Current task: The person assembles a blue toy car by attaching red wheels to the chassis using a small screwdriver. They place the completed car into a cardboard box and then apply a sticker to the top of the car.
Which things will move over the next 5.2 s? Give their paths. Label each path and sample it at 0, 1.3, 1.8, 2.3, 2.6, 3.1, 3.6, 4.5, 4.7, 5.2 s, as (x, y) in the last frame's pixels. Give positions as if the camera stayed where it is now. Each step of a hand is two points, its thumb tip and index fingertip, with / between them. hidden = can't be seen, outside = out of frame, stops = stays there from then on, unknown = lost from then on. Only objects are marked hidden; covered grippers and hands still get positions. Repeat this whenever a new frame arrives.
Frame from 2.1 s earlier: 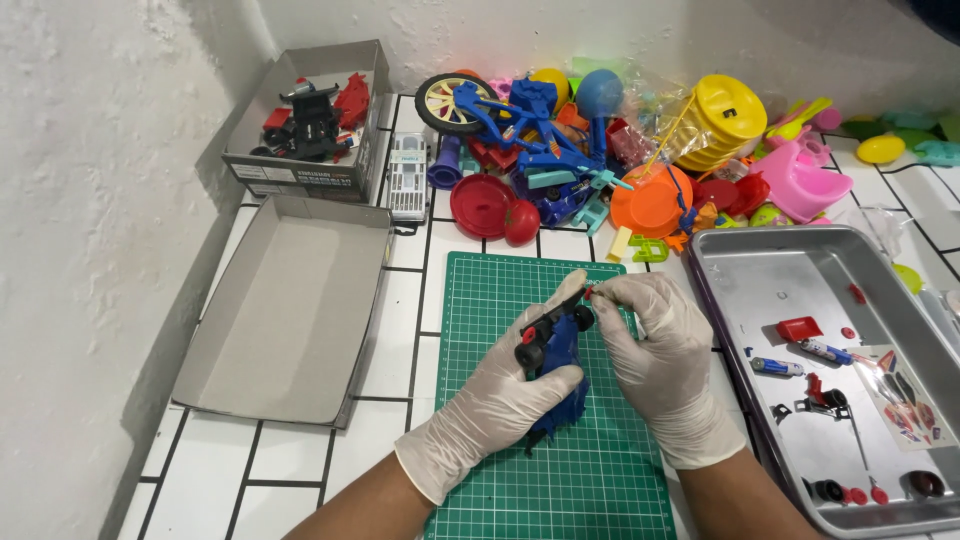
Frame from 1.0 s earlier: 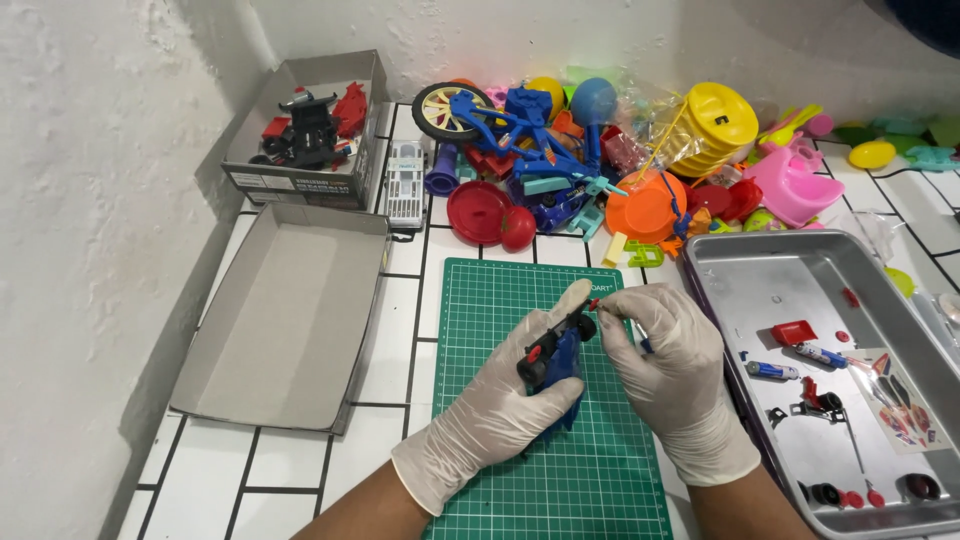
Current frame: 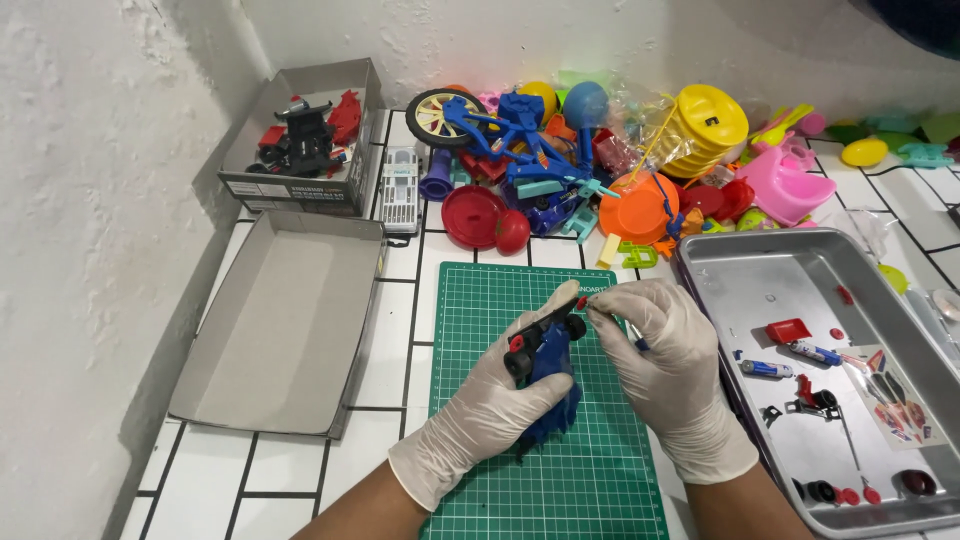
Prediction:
blue toy car: (547, 375) (546, 378) (533, 370) (527, 368) (526, 366) (528, 364) (531, 365) (547, 383) stops
left hand: (574, 374)/(572, 289) (567, 370)/(561, 284) (546, 350)/(548, 333) (541, 352)/(536, 322) (539, 349)/(535, 321) (541, 342)/(537, 313) (560, 360)/(543, 321) (574, 356)/(552, 283) stops
right hand: (594, 306)/(598, 299) (609, 309)/(600, 295) (870, 410)/(869, 423) (879, 483)/(872, 495) (873, 477)/(868, 491) (862, 404)/(868, 411) (624, 290)/(626, 268) (544, 310)/(550, 302) (536, 309)/(544, 303) (534, 308)/(540, 302)

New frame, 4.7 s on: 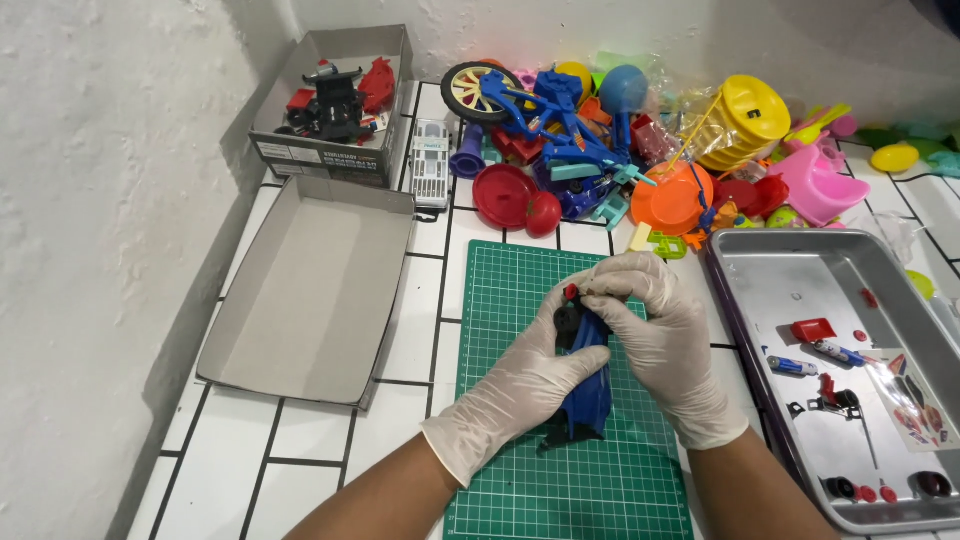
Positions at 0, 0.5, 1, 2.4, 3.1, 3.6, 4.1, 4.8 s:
right hand: (577, 295)/(587, 289) (576, 294)/(583, 287) (576, 294)/(582, 289) (588, 295)/(590, 296) (586, 293)/(593, 291) (593, 303)/(597, 294) (591, 297)/(590, 292) (599, 308)/(604, 290)

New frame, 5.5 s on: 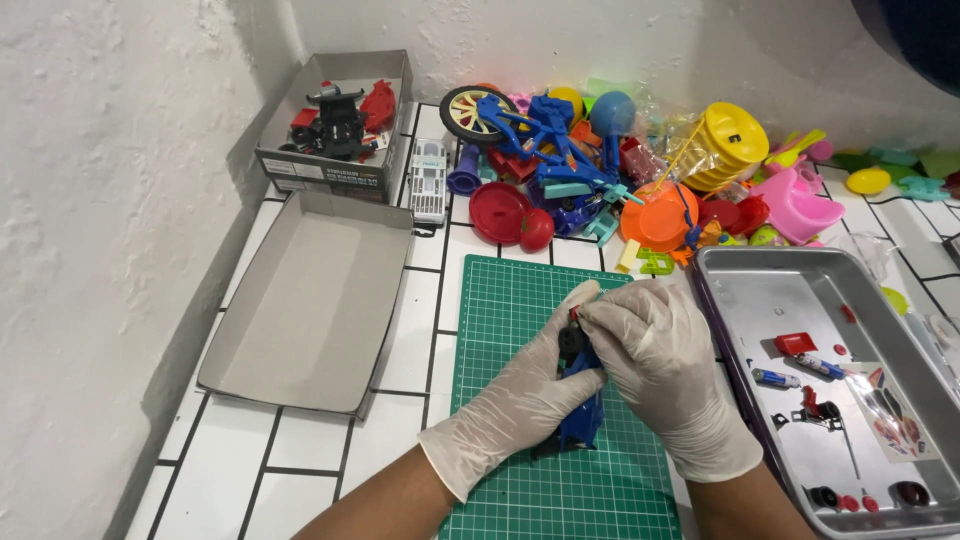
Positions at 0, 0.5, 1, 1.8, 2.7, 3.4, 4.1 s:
blue toy car: (579, 381) (578, 382) (565, 358) (557, 341) (529, 310) (533, 293) (537, 294)
small red roller wheel: hidden hidden hidden hidden (721, 382) (602, 333) (599, 339)
left hand: (606, 371)/(596, 282) (607, 369)/(593, 284) (584, 341)/(583, 320) (564, 329)/(556, 304) (514, 286)/(522, 280) (553, 296)/(539, 267) (559, 299)/(545, 267)
right hand: (587, 315)/(587, 306) (583, 319)/(587, 309) (901, 373)/(897, 366) (842, 508)/(839, 499) (724, 398)/(718, 367) (595, 345)/(602, 319) (595, 350)/(595, 325)

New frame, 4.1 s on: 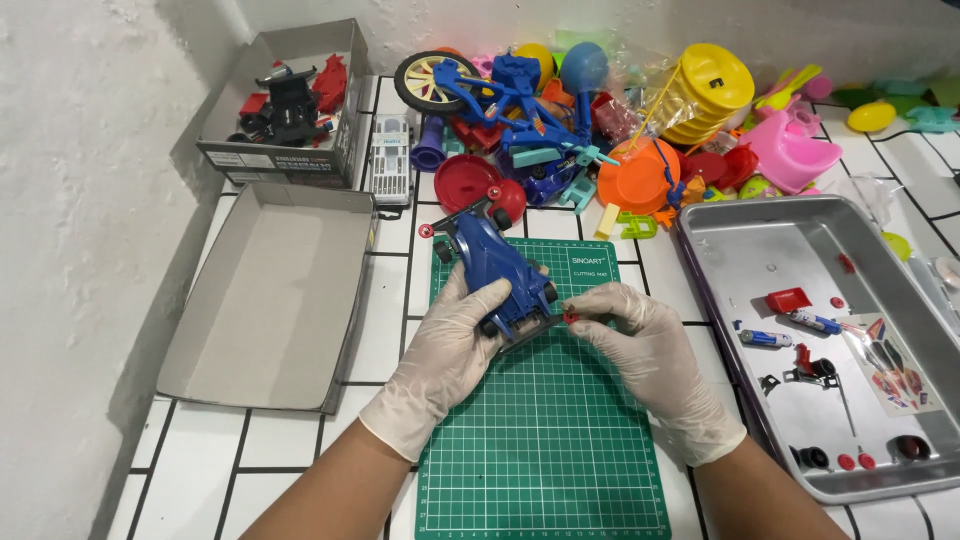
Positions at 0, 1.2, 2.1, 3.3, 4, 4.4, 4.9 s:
blue toy car: (497, 274) (471, 257) (487, 269) stops
small red roller wheel: (570, 316) (548, 288) (559, 308) (560, 297) stops
left hand: (519, 279)/(504, 245) (490, 261)/(471, 222) (498, 278)/(492, 233) (509, 267)/(489, 233) (519, 273)/(494, 234) (515, 272)/(485, 235) (516, 270)/(482, 233)
right hand: (566, 328)/(565, 302) (600, 327)/(613, 307) (857, 446)/(867, 470) (582, 284)/(588, 276) (569, 300)/(575, 295) stops

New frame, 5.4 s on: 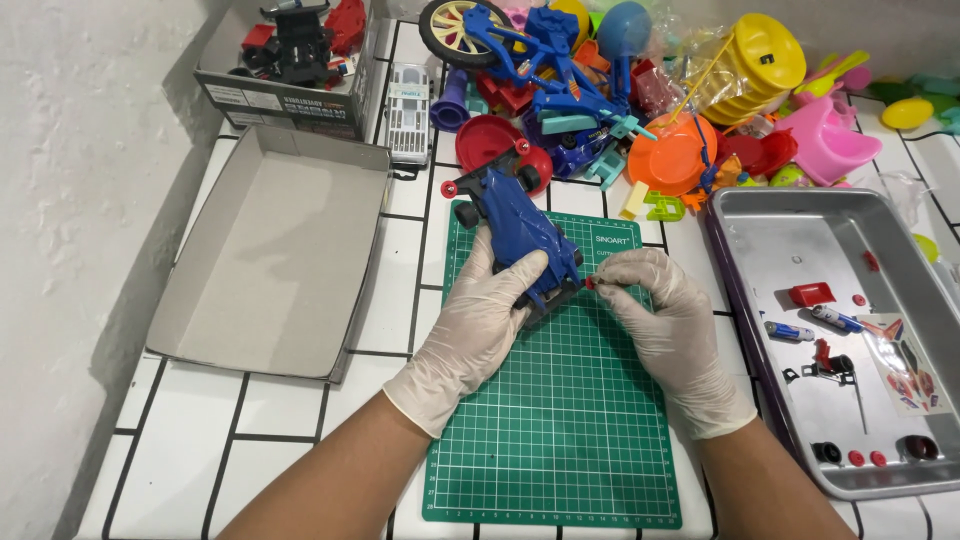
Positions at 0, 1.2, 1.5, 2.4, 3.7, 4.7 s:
left hand: (550, 248)/(503, 207) (557, 250)/(514, 202) (545, 242)/(507, 197) (530, 234)/(504, 198) (565, 254)/(521, 207) (567, 250)/(534, 207)
right hand: (595, 287)/(601, 279) (590, 290)/(604, 278) (609, 288)/(614, 278) (615, 311)/(619, 307) (599, 294)/(608, 291) (599, 287)/(601, 281)

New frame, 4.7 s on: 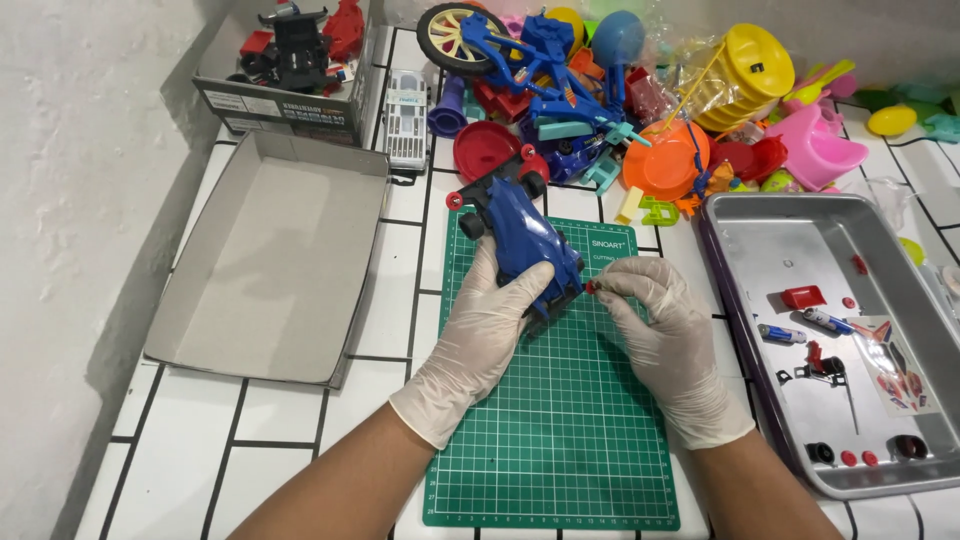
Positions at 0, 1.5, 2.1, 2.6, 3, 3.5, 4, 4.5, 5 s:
left hand: (565, 254)/(532, 211) (574, 256)/(537, 213) (572, 259)/(546, 220) (572, 266)/(547, 221) (567, 261)/(538, 217) (571, 259)/(538, 213) (568, 259)/(540, 217) (576, 263)/(549, 221) (561, 255)/(530, 211)

